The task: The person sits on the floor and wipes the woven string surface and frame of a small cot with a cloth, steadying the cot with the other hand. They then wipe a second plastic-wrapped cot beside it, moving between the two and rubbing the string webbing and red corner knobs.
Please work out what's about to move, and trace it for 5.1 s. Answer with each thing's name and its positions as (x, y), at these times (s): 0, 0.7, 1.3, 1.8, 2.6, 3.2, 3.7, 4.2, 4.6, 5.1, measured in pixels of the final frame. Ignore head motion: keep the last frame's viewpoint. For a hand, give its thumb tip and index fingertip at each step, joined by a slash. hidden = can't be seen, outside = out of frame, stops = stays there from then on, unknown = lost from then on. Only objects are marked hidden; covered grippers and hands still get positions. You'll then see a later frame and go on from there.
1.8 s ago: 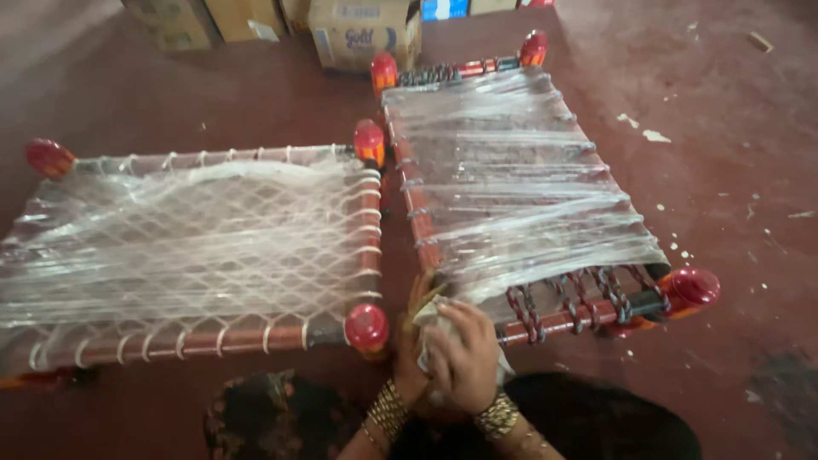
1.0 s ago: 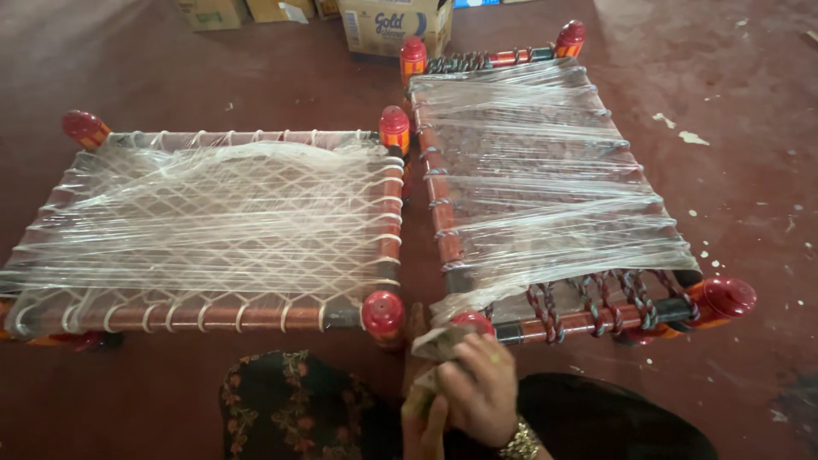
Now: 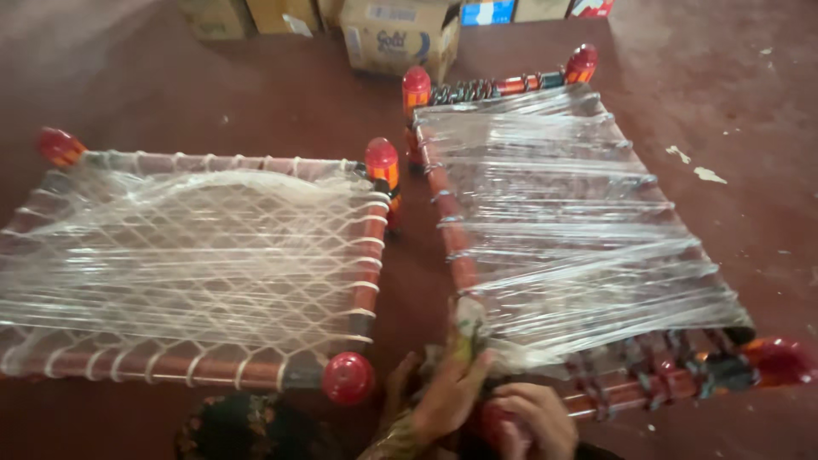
small plastic-wrapped cot with dark multicoloured rope: (562, 224) (582, 225) (596, 240) (617, 244) (650, 283) (628, 309) (664, 449) outside (650, 430) (630, 390)
greyish wiping cloth: (465, 332) (448, 247) (491, 273) (511, 299) (497, 397) (405, 396) (369, 404) (395, 398) (496, 413) (373, 290)
left hand: (488, 352)/(463, 301) (469, 220)/(466, 222) (519, 264)/(514, 262) (541, 289)/(531, 278) (519, 353)/(518, 345) (433, 386)/(431, 387) (391, 361)/(396, 363) (373, 346)/(427, 354) (515, 382)/(521, 374) (331, 263)/(361, 247)
right hand: (505, 412)/(507, 397) (559, 408)/(562, 400) (607, 428)/(614, 417) (659, 441)/(675, 421) (488, 287)/(506, 236) (491, 285)/(495, 272) (508, 436)/(507, 421) (486, 454)/(495, 439) (474, 433)/(491, 390) (362, 322)/(359, 300)

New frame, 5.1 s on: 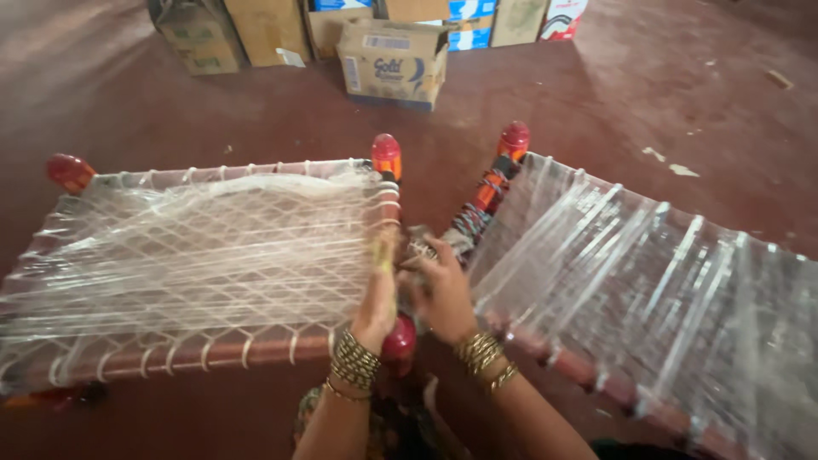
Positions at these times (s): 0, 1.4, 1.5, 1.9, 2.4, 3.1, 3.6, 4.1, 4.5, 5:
small plastic-wrapped cot with dark multicoloured rope: (652, 307) (612, 244) (614, 242) (601, 227) (590, 210) (633, 259) (603, 238) (596, 216) (604, 220) (617, 234)
greyish wiping cloth: (422, 248) (446, 224) (447, 219) (513, 116) (518, 122) (507, 219) (507, 120) (500, 128) (516, 119) (533, 143)
left hand: (378, 233)/(397, 225) (455, 273)/(420, 216) (453, 274)/(420, 216) (456, 270)/(459, 260) (456, 265)/(458, 254) (456, 275)/(457, 267) (455, 270)/(455, 265) stops
right hand: (415, 277)/(411, 258) (449, 203)/(450, 208) (461, 205)/(454, 211) (492, 138)/(503, 119) (534, 111)/(532, 128) (522, 254)/(513, 248) (509, 138)/(507, 121) (512, 106)/(518, 115) (533, 104)/(532, 115) (537, 141)/(541, 134)

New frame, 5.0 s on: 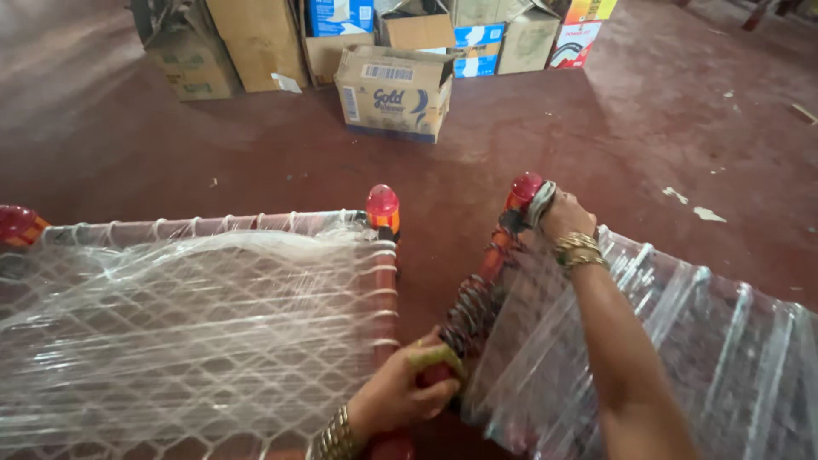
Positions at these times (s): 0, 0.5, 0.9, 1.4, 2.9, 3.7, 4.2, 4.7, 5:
small plastic-wrapped cot with dark multicoloured rope: (665, 364) (693, 420) (686, 398) (671, 391) (683, 408) (685, 377) (693, 401) (679, 360) (692, 387)
greyish wiping cloth: (542, 202) (514, 303) (507, 282) (455, 295) (512, 325) (561, 218) (577, 288) (617, 224) (616, 232)
left hand: (455, 386)/(455, 377) (453, 394)/(454, 383) (453, 391)/(454, 380) (452, 392)/(453, 384) (455, 414)/(456, 364) (455, 408)/(459, 369) (454, 410)/(456, 367) stops
right hand: (546, 201)/(550, 191) (531, 329)/(518, 313) (498, 320)/(495, 273) (476, 322)/(472, 283) (501, 382)/(504, 318) (562, 220)/(574, 223) (582, 314)/(572, 302) (622, 208)/(626, 223) (615, 231)/(621, 220)

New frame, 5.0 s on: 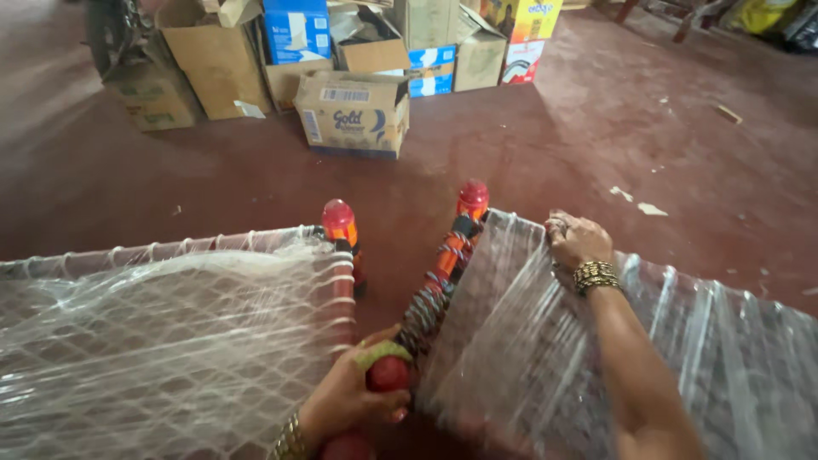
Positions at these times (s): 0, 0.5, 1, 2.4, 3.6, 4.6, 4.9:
small plastic-wrapped cot with dark multicoloured rope: (607, 355) (624, 374) (616, 354) (653, 410) (652, 410) (588, 386) (590, 390)
greyish wiping cloth: (556, 227) (533, 346) (605, 248) (490, 410) (536, 428) (389, 383) (385, 414)
left hand: (402, 405)/(408, 362) (402, 403)/(403, 363) (402, 401)/(406, 363) (407, 379)/(398, 364) (404, 385)/(391, 371) (352, 345)/(362, 315) (310, 346)/(369, 324)
right hand: (553, 226)/(560, 216) (561, 371)/(545, 350) (576, 267)/(590, 243) (457, 441)/(463, 406) outside/(529, 453) (384, 439)/(367, 407) outside/(381, 438)

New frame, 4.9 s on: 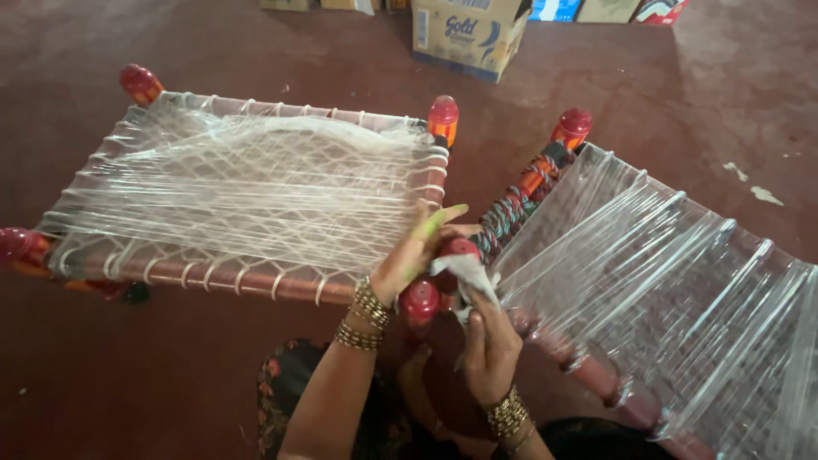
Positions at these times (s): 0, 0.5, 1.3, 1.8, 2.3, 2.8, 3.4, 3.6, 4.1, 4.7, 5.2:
small plastic-wrapped cot with dark multicoloured rope: (665, 300) (652, 300) (669, 297) (681, 298) (698, 316) (695, 310) (718, 334) (710, 337) (713, 328) (716, 330) (707, 301)
greyish wiping cloth: (468, 275) (404, 297) (490, 244) (505, 259) (497, 274) (614, 346) (501, 301) (522, 335) (609, 346) (571, 283) (621, 212)
left hand: (418, 204)/(463, 207) (398, 204)/(454, 208) (412, 211)/(447, 206) (447, 232)/(473, 240) (476, 276)/(482, 253) stops
right hand: (466, 318)/(461, 291) (416, 333)/(406, 312) (451, 283)/(471, 250) (467, 303)/(496, 256) (493, 326)/(498, 288) (598, 389)/(624, 340) (504, 337)/(503, 301) (534, 377)/(530, 336) (583, 375)/(601, 334) (542, 329)/(550, 287) (596, 250)/(600, 216)

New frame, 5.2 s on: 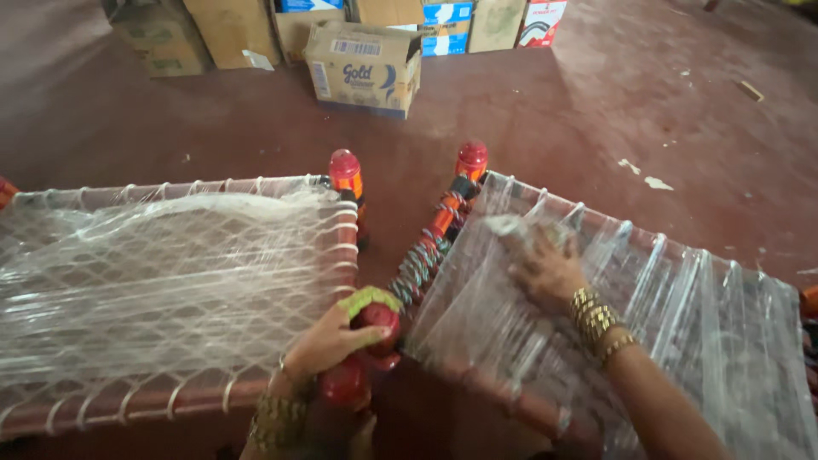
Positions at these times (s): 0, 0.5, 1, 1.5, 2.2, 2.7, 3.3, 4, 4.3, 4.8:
small plastic-wrapped cot with dark multicoloured rope: (607, 319) (612, 321) (615, 327) (614, 326) (614, 330) (615, 332) (606, 321) (593, 315) (585, 309) (587, 316)
greyish wiping cloth: (527, 234) (500, 194) (454, 320) (550, 203) (448, 279) (447, 264) (519, 196) (431, 299) (500, 204) (444, 259)
right hand: (513, 275)/(510, 241) (482, 240)/(491, 206) (463, 378)/(452, 326) (525, 229)/(550, 203) (462, 318)/(456, 277) (457, 315)/(450, 281) (505, 231)/(521, 200) (451, 355)/(439, 308) (493, 236)/(507, 207) (442, 313)/(431, 276)

